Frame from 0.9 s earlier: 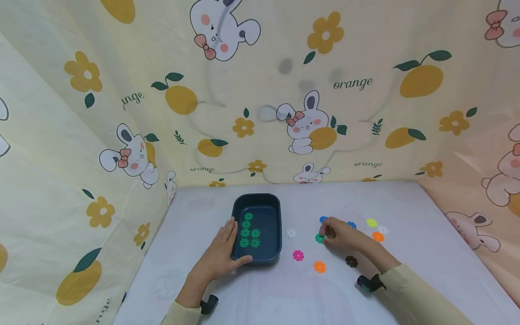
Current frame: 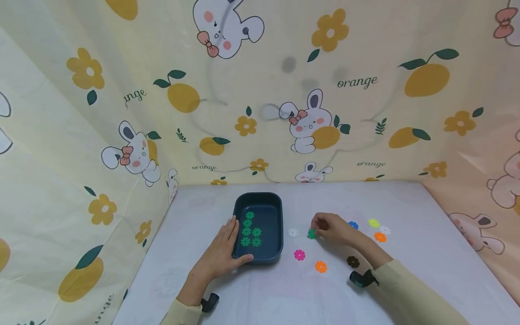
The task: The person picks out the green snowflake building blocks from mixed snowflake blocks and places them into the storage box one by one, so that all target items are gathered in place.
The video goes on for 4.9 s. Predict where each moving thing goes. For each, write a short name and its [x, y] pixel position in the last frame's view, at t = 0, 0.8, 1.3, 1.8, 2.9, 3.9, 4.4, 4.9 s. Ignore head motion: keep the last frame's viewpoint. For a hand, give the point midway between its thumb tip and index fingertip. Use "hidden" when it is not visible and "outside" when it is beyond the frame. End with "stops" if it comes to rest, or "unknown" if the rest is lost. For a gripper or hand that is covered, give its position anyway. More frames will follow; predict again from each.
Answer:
green snowflake block: [312, 234] [267, 213] [258, 218] [256, 220] stops
green snowflake block: [326, 227] [326, 227] [326, 227] [326, 227] [326, 227] [326, 227] [325, 226] [306, 221]
right hand: [318, 230] [273, 210] [263, 213] [262, 216] [283, 209] [333, 229] [330, 228] [312, 219]

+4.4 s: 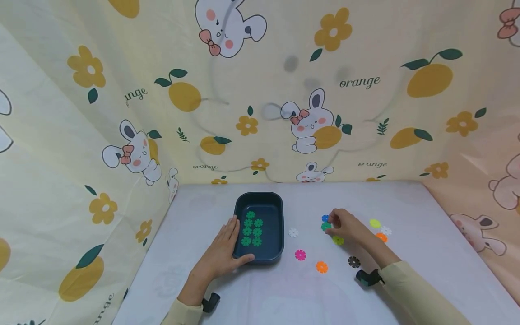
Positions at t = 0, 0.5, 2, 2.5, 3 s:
green snowflake block: [326, 227] [307, 221] [258, 209] [259, 213] [259, 215]
right hand: [332, 228] [313, 219] [263, 206] stops

